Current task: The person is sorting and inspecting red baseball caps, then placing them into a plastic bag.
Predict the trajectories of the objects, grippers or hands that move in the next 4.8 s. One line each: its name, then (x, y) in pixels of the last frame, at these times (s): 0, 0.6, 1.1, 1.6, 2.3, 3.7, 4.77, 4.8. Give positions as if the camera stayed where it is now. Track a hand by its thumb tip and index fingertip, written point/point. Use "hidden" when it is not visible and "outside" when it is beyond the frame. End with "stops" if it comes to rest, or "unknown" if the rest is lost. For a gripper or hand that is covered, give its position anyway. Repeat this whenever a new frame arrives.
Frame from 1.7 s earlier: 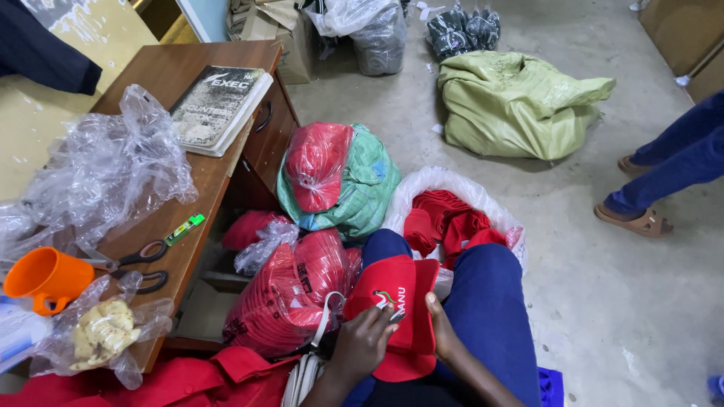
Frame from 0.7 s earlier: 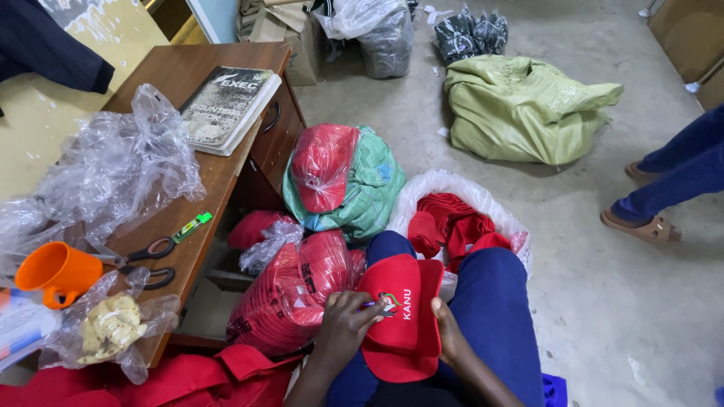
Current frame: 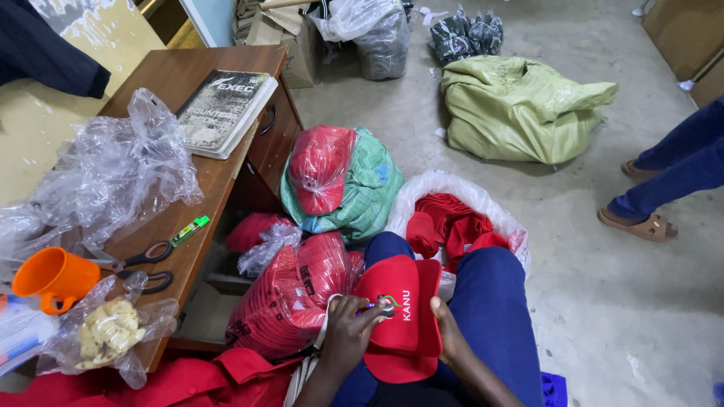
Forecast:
left hand: (381, 320)/(384, 303) (381, 320)/(387, 307) (381, 319)/(387, 306) (380, 318)/(385, 306) (382, 320)/(385, 301) (373, 313)/(378, 301) stops
right hand: (435, 300)/(410, 294) (437, 301)/(413, 293) (434, 302)/(416, 294) (437, 303)/(414, 293) (437, 324)/(411, 299) (428, 334)/(408, 297) (430, 328)/(409, 295) (431, 327)/(409, 296)

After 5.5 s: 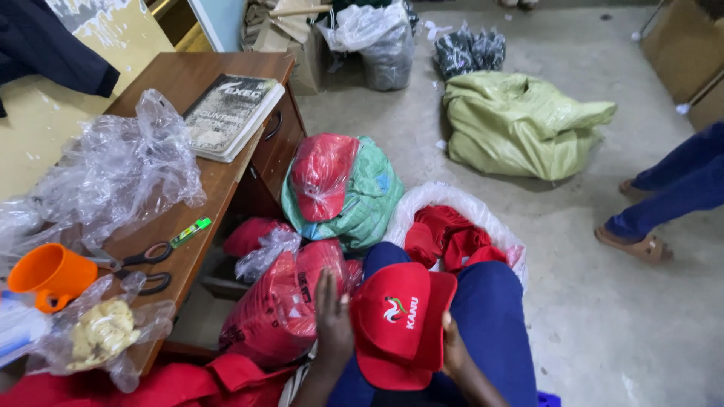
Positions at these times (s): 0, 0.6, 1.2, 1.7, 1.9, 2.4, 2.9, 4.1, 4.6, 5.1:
red KANU baseball cap: (403, 312) (290, 282) outside hidden hidden hidden hidden hidden hidden hidden
red KANU baseball cap: (395, 374) (382, 322) (398, 303) (389, 322) (399, 306) (409, 306) (408, 306) stops
small purple thread snips: (306, 312) (249, 319) (185, 357) (352, 294) (342, 287) (353, 312) (355, 311) (383, 312) stops
left hand: (346, 298)/(333, 271) (268, 304)/(250, 283) (180, 342)/(161, 324) (361, 293)/(367, 284) (355, 280)/(360, 267) (362, 302)/(364, 284) (364, 306)/(350, 289) (381, 323)/(384, 301) (377, 315)/(384, 302) (378, 315)/(385, 299)
right hand: (447, 316)/(424, 302) (434, 302)/(420, 307) (413, 333)/(404, 337) (430, 361)/(417, 353) (428, 327)/(431, 320) (455, 325)/(431, 307) (437, 331)/(432, 298) (432, 325)/(422, 297) stops

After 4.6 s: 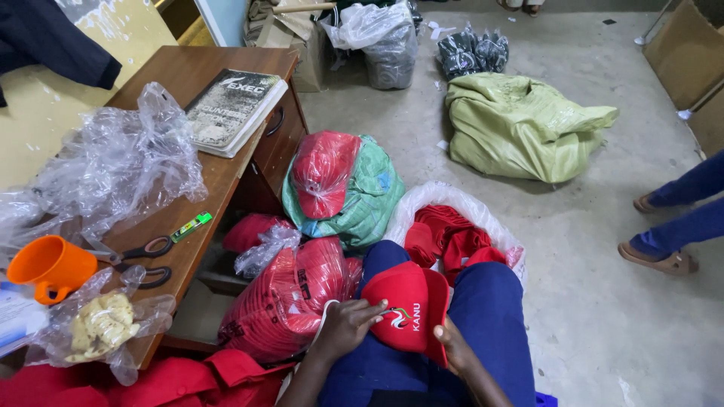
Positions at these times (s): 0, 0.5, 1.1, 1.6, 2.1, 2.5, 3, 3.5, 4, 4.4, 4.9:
small purple thread snips: (381, 312) (381, 311) (389, 314) (390, 311) (401, 320) (394, 320) stops
left hand: (377, 317)/(385, 305) (377, 318)/(386, 302) (386, 323)/(388, 301) (386, 323)/(388, 301) (402, 333)/(405, 314) (393, 329)/(396, 309) (393, 329)/(399, 311) stops
right hand: (436, 328)/(424, 302) (433, 332)/(421, 301) (432, 332)/(428, 303) (433, 332)/(429, 303) (446, 318)/(427, 303) (448, 311)/(431, 300) (443, 315)/(428, 300) (446, 308)/(424, 302) (446, 308)/(430, 303) (444, 310)/(425, 301) (440, 315)/(429, 302)

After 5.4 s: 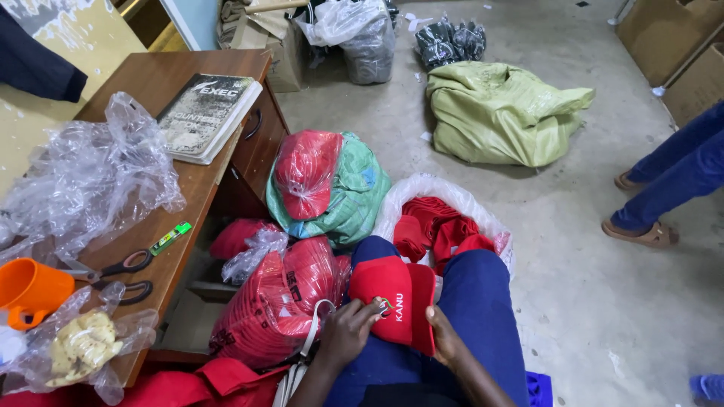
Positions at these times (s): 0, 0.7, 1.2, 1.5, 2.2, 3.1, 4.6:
left hand: (373, 316)/(380, 302) (384, 320)/(384, 301) (383, 320)/(385, 305) (385, 320)/(385, 300) (385, 328)/(389, 308) (382, 325)/(386, 310) (385, 318)/(387, 298)
right hand: (429, 307)/(412, 296) (416, 319)/(395, 298) (417, 318)/(395, 303) (414, 315)/(394, 302) (420, 310)/(398, 302) (419, 309)/(399, 301) (424, 303)/(399, 295)

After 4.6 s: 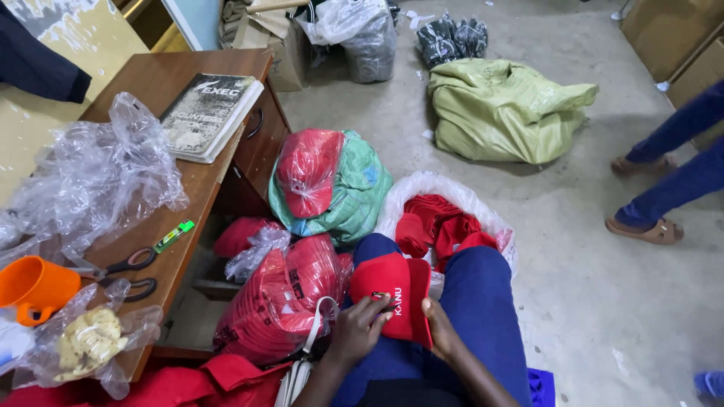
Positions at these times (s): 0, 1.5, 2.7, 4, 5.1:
red KANU baseball cap: (390, 295) (391, 297) outside hidden hidden
small purple thread snips: (385, 308) (384, 309) hidden (300, 301) hidden
left hand: (387, 315)/(388, 295) (387, 320)/(393, 303) outside (309, 293)/(316, 292) (310, 285)/(305, 273)
right hand: (426, 300)/(401, 292) (426, 295)/(402, 296) (357, 297)/(349, 298) (334, 267)/(339, 267) (358, 274)/(353, 264)

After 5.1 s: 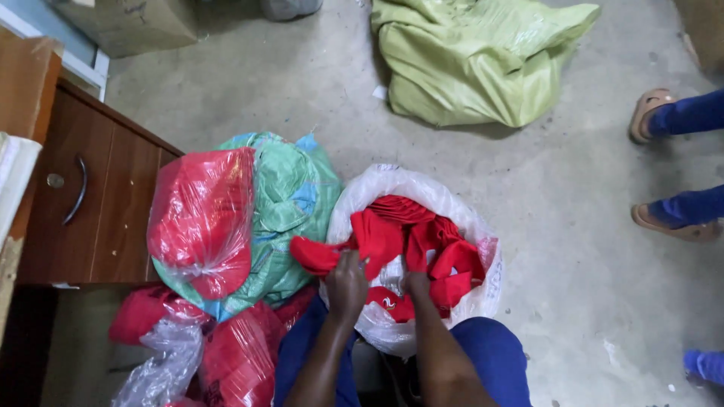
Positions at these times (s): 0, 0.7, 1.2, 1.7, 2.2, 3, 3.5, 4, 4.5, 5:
small purple thread snips: hidden hidden hidden (371, 318) (366, 305) (360, 289) (358, 283) (365, 289) (363, 300) (372, 323)
bunch of red baseball caps: (356, 245) (358, 237) (379, 269) (371, 341) (371, 343) (388, 393) stops
red KANU baseball cap: hidden hidden hidden hidden (382, 325) (388, 336) (410, 324) (420, 329) (436, 330) (442, 331)
left hand: (360, 267)/(359, 254) (372, 274)/(367, 266) (367, 289)/(366, 272) (370, 329)/(369, 312) (374, 252)/(376, 252) (376, 287)/(370, 285) (374, 291)/(369, 289) (382, 301)/(377, 295) (382, 313)/(381, 302) (388, 335)/(388, 313)
right hand: (404, 272)/(402, 261) (409, 278)/(411, 281) (420, 279)/(419, 275) (417, 330)/(411, 311) (427, 329)/(435, 315) (416, 380)/(407, 360) (449, 343)/(453, 318) (474, 335)/(467, 332) (509, 364)/(469, 342) (482, 396)/(456, 335)

